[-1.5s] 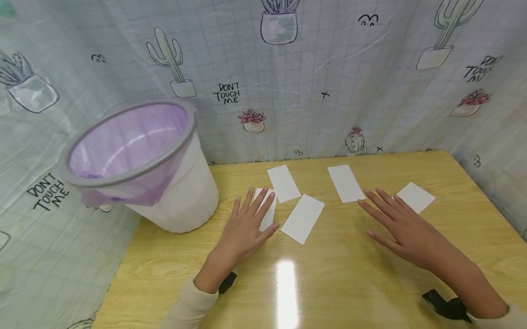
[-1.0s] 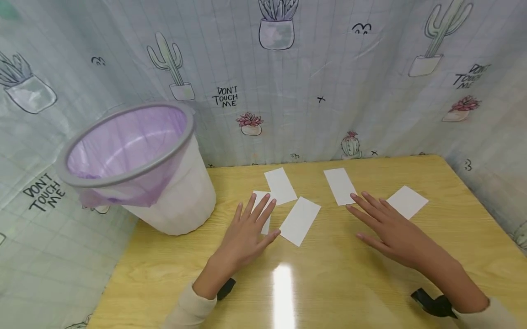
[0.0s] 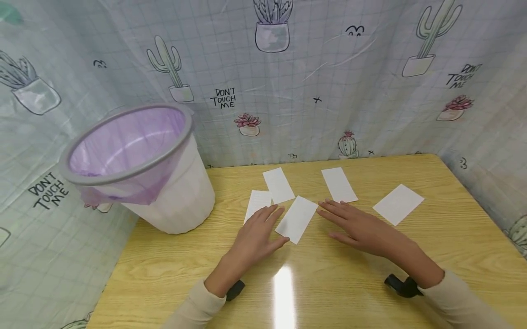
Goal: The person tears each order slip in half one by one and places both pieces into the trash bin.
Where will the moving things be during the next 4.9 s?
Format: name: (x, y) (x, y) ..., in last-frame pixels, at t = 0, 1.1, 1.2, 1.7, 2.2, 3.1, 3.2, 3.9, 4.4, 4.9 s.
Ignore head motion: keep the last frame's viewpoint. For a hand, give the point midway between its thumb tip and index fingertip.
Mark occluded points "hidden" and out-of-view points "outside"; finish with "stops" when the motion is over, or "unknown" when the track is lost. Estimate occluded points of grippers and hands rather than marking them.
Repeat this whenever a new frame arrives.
white paper order slip: (297, 219) (297, 220) (297, 220) (299, 230) (304, 233) (307, 234) (307, 235) (305, 233) (304, 223) (302, 216)
left hand: (284, 225) (285, 239) (285, 239) (286, 240) (294, 243) (291, 243) (293, 245) (297, 233) (299, 218) (299, 209)
right hand: (322, 223) (308, 229) (308, 231) (311, 241) (312, 235) (316, 243) (316, 242) (314, 233) (308, 218) (306, 207)

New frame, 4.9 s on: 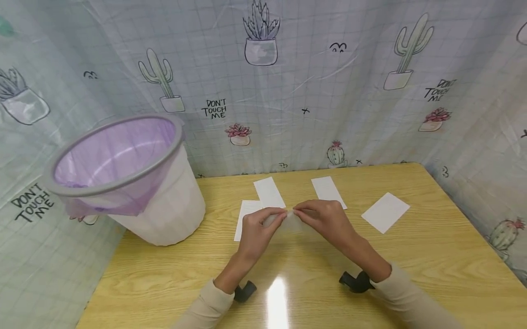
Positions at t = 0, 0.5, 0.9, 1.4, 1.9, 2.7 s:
white paper order slip: (290, 222) (287, 213) (283, 210) (281, 206) (278, 203) (278, 188)
left hand: (286, 215) (280, 205) (275, 196) (270, 189) (268, 187) (259, 180)
right hand: (293, 213) (290, 203) (287, 195) (284, 189) (283, 187) (291, 174)

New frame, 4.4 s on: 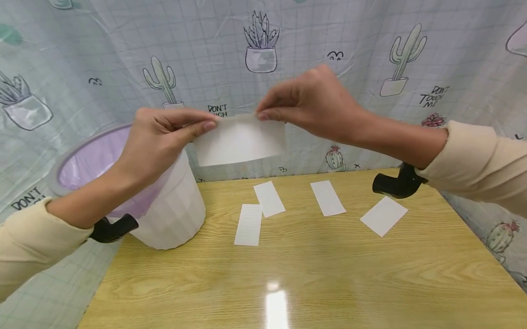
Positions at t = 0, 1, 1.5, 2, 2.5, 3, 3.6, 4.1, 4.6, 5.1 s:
white paper order slip: (240, 139) (187, 137) (177, 139) (176, 141) (175, 140) (174, 139) (168, 137) (158, 135) (146, 133) (137, 130)
torn half of white order slip: hidden (275, 123) (258, 125) (245, 129) (239, 135) (232, 131) (216, 133) (208, 136) (197, 136) (186, 132)
left hand: (215, 124) (176, 120) (164, 124) (164, 125) (163, 126) (162, 125) (155, 122) (145, 121) (133, 119) (123, 117)
right hand: (258, 116) (272, 104) (254, 108) (239, 111) (232, 118) (224, 113) (207, 116) (200, 120) (185, 121) (176, 117)

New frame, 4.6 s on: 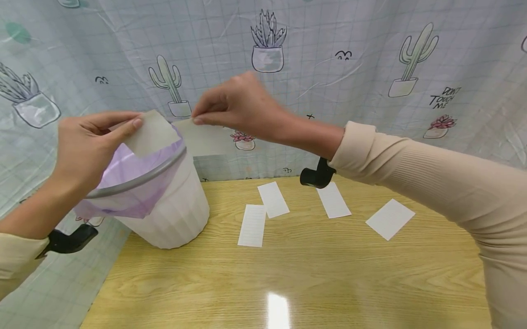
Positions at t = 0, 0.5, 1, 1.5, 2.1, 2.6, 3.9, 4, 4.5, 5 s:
white paper order slip: (152, 133) (142, 130) (132, 128) (127, 131) (122, 133) (113, 137) hidden hidden hidden hidden
torn half of white order slip: (203, 137) (192, 132) (173, 122) (167, 125) (160, 122) (153, 128) hidden hidden hidden hidden
left hand: (138, 119) (128, 116) (124, 115) (121, 116) (119, 118) (115, 121) (126, 128) (129, 129) (151, 134) (181, 162)
right hand: (192, 121) (182, 117) (162, 106) (156, 113) (152, 109) (145, 117) (161, 125) (168, 125) (201, 124) (233, 148)

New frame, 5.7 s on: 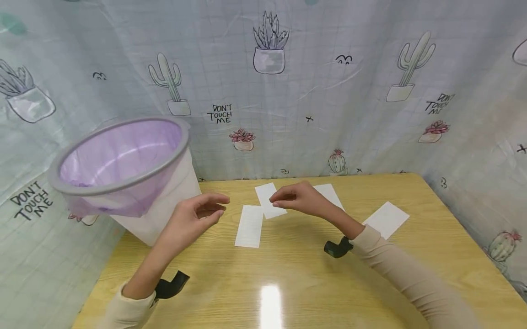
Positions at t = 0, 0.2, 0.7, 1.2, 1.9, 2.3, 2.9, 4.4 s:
white paper order slip: (249, 226) (249, 226) (249, 226) (253, 225) (256, 229) (259, 231) (263, 231) (259, 226)
left hand: (224, 208) (229, 215) (244, 233) (247, 233) (249, 232) (253, 235) (256, 235) (258, 222)
right hand: (271, 203) (274, 208) (267, 220) (256, 225) (264, 227) (264, 229) (267, 234) (265, 224)

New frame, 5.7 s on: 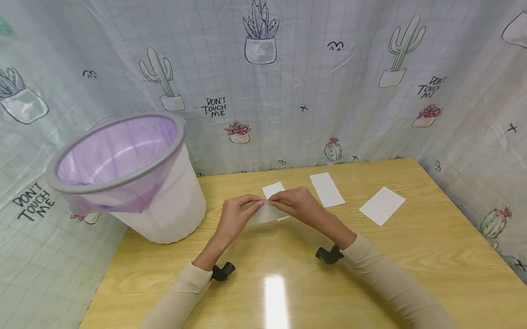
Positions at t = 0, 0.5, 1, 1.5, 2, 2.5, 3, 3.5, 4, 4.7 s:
white paper order slip: (267, 213) (271, 207) (275, 202) (277, 204) (282, 208) (287, 204) (293, 203) (293, 195) (283, 187) (273, 184)
left hand: (262, 203) (267, 197) (272, 191) (272, 189) (274, 194) (268, 198) (267, 193) (262, 183) (257, 176) (244, 171)
right hand: (269, 205) (273, 199) (280, 191) (283, 190) (289, 195) (301, 194) (308, 191) (309, 182) (298, 176) (293, 173)

